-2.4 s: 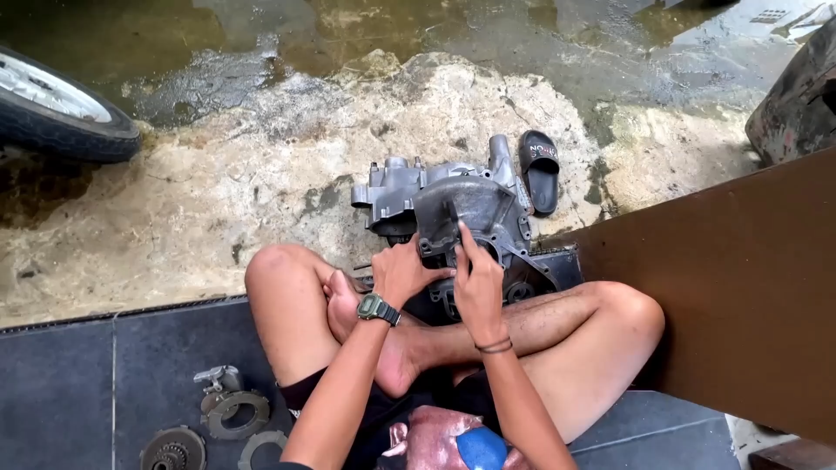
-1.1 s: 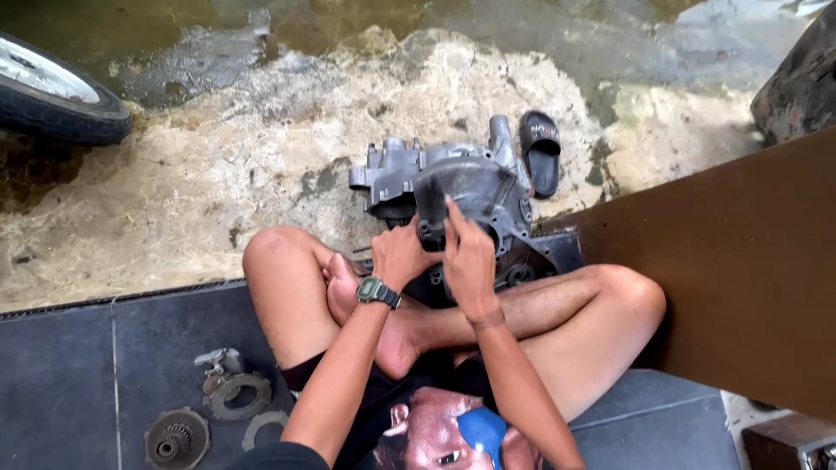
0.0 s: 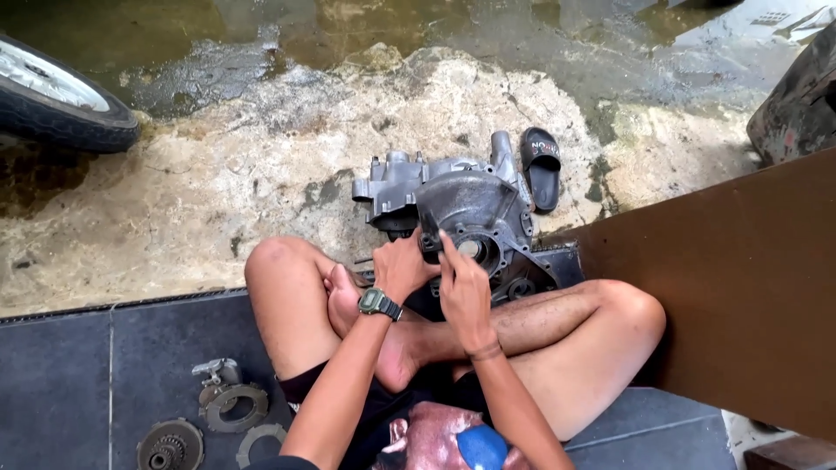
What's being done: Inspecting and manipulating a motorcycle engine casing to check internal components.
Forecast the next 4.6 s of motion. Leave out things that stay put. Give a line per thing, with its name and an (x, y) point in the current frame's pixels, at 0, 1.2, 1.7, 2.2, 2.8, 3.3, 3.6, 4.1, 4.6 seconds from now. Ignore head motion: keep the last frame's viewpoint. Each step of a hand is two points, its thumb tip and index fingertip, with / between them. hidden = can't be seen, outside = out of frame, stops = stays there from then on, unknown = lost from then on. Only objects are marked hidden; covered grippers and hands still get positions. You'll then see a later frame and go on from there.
small black wire brush: (439, 235) (438, 208) (446, 198) (449, 232) (452, 203) (459, 214) (460, 188) (468, 195) (472, 200)
left hand: (442, 266)/(419, 237) (443, 265)/(419, 235) (446, 265)/(420, 229) (456, 271)/(420, 237) (455, 280)/(419, 246) (454, 277)/(418, 257) (455, 270)/(418, 253) stops
right hand: (443, 255)/(440, 233) (446, 227)/(443, 203) (452, 216)/(449, 192) (451, 254)/(449, 231) (456, 223)/(453, 200) (460, 235)/(458, 213) (468, 206)/(463, 183) (474, 213)/(469, 192) (477, 210)/(468, 202)

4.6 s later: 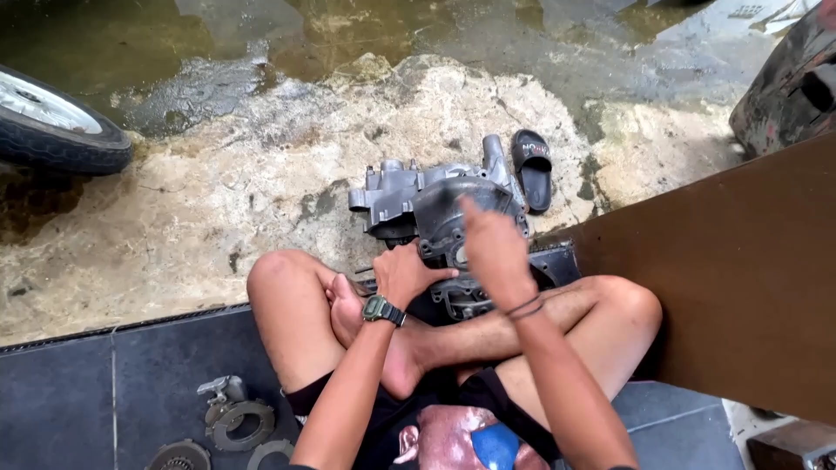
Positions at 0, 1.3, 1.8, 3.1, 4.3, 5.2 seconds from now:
small black wire brush: (464, 205) (498, 223) (460, 217) (475, 206) (484, 187) (429, 191)
right hand: (469, 215)/(460, 208) (510, 236)/(504, 233) (449, 216)/(473, 222) (469, 206)/(488, 202) (474, 186)/(489, 184) (415, 184)/(436, 178)

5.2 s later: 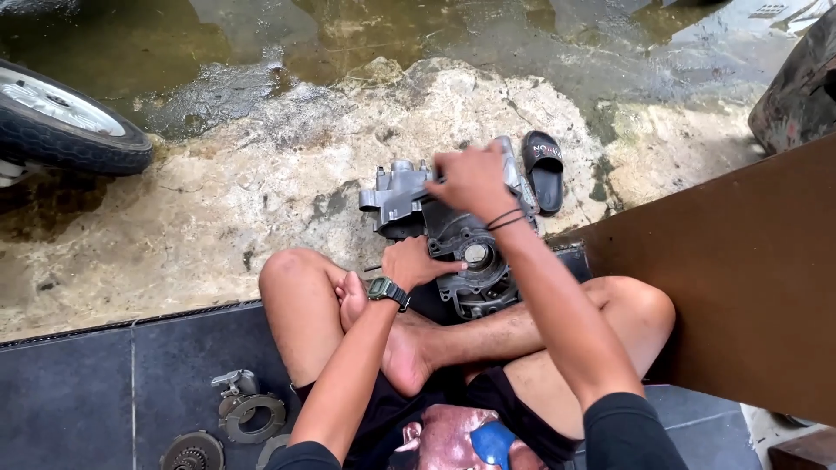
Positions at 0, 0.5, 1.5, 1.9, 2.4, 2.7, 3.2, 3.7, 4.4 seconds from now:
small black wire brush: (436, 191) (439, 195) (469, 224) (445, 233) (533, 207) (552, 217) (536, 221) (468, 240) (453, 248)
left hand: (465, 268)/(430, 262) (461, 268)/(425, 263) (463, 271)/(427, 264) (462, 271)/(422, 262) (459, 263)/(428, 246) (454, 223)/(414, 200) (429, 179)/(419, 194) (436, 287)/(400, 267) (405, 287)/(399, 257)
right hand: (423, 184)/(444, 177) (428, 191)/(446, 182) (451, 221)/(475, 222) (431, 231)/(455, 231) (537, 202)/(539, 211) (557, 225)/(552, 222) (541, 233)/(538, 223) (471, 257)/(477, 241) (459, 267)/(443, 282)

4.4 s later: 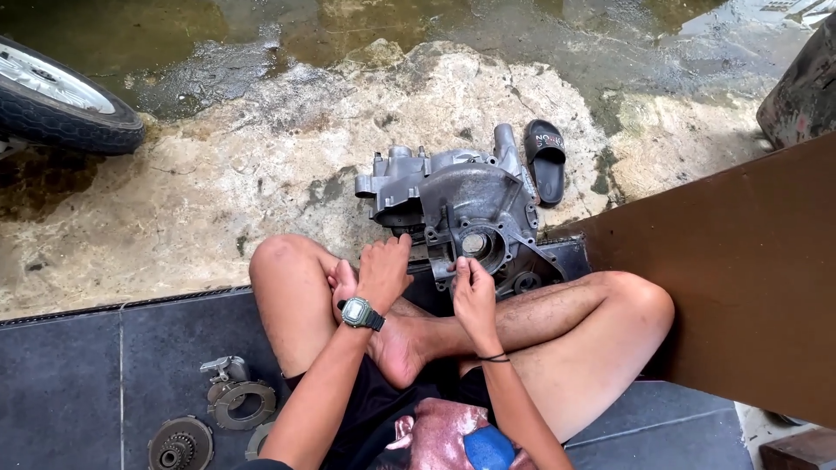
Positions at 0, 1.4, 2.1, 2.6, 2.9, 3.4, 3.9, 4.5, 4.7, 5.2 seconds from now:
small black wire brush: (456, 240) (458, 206) (456, 204) (454, 208) (451, 206) (446, 217) (452, 244) (436, 213) (445, 257) (438, 227)
right hand: (461, 259)/(445, 274) (462, 226)/(446, 245) (462, 225)/(447, 245) (459, 229)/(445, 249) (458, 228)/(444, 247) (452, 236)/(438, 257) (458, 262)/(445, 283) (445, 233)/(432, 254) (453, 275)/(443, 294) (443, 244)/(437, 268)

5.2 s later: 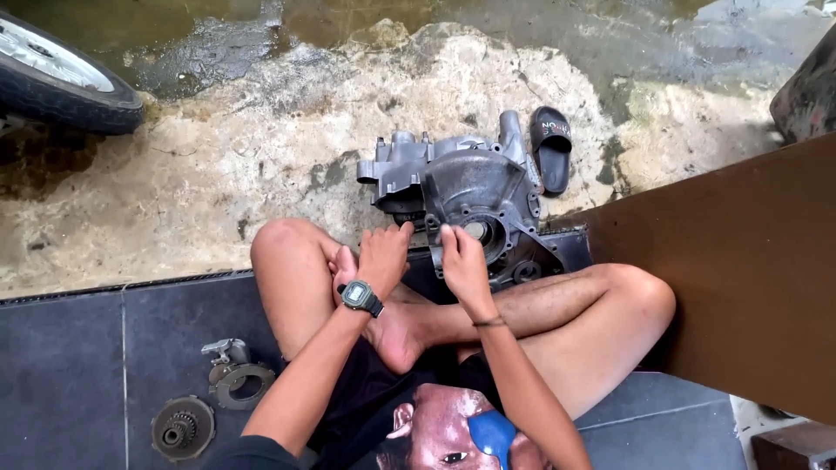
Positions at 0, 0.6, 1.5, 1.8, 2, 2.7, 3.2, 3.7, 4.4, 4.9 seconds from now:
small black wire brush: (440, 210) (442, 230) (450, 238) (448, 224) (446, 203) (444, 229) (422, 218) (452, 234) (443, 190) (446, 216)
left hand: (403, 266)/(403, 235) (403, 266)/(404, 235) (403, 267)/(403, 239) (403, 265)/(402, 235) (403, 265)/(404, 236) (403, 268)/(404, 237) (408, 266)/(408, 236) (440, 248)/(419, 222) (436, 254)/(419, 220) (441, 253)/(424, 225)
right hand: (445, 228)/(438, 251) (445, 247)/(442, 271) (456, 256)/(452, 280) (451, 243)/(447, 268) (456, 222)/(447, 245) (448, 248)/(444, 275) (433, 237)/(426, 256) (460, 257)/(467, 231) (451, 221)/(445, 190) (450, 247)/(444, 213)

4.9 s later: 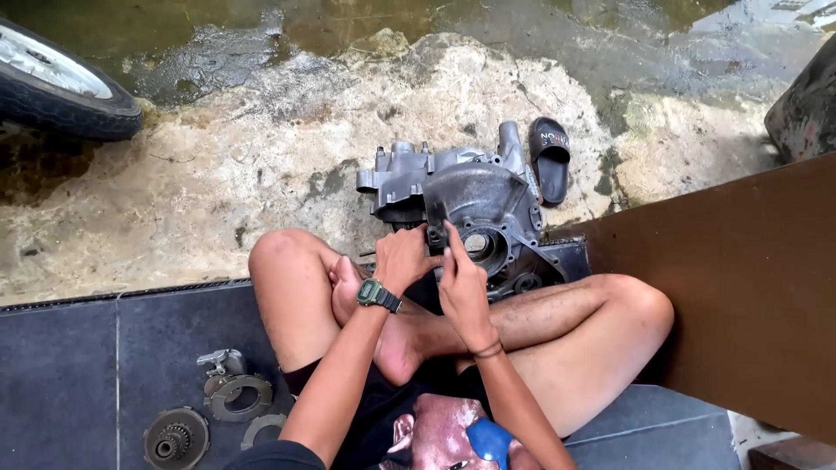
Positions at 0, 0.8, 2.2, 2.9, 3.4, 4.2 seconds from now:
small black wire brush: (445, 225) (448, 235) (440, 211) (462, 216) (463, 202) (458, 199)
right hand: (450, 256)/(444, 222) (451, 261)/(445, 232) (446, 232)/(439, 205) (467, 237)/(457, 212) (469, 222)/(460, 198) (462, 221)/(455, 194)

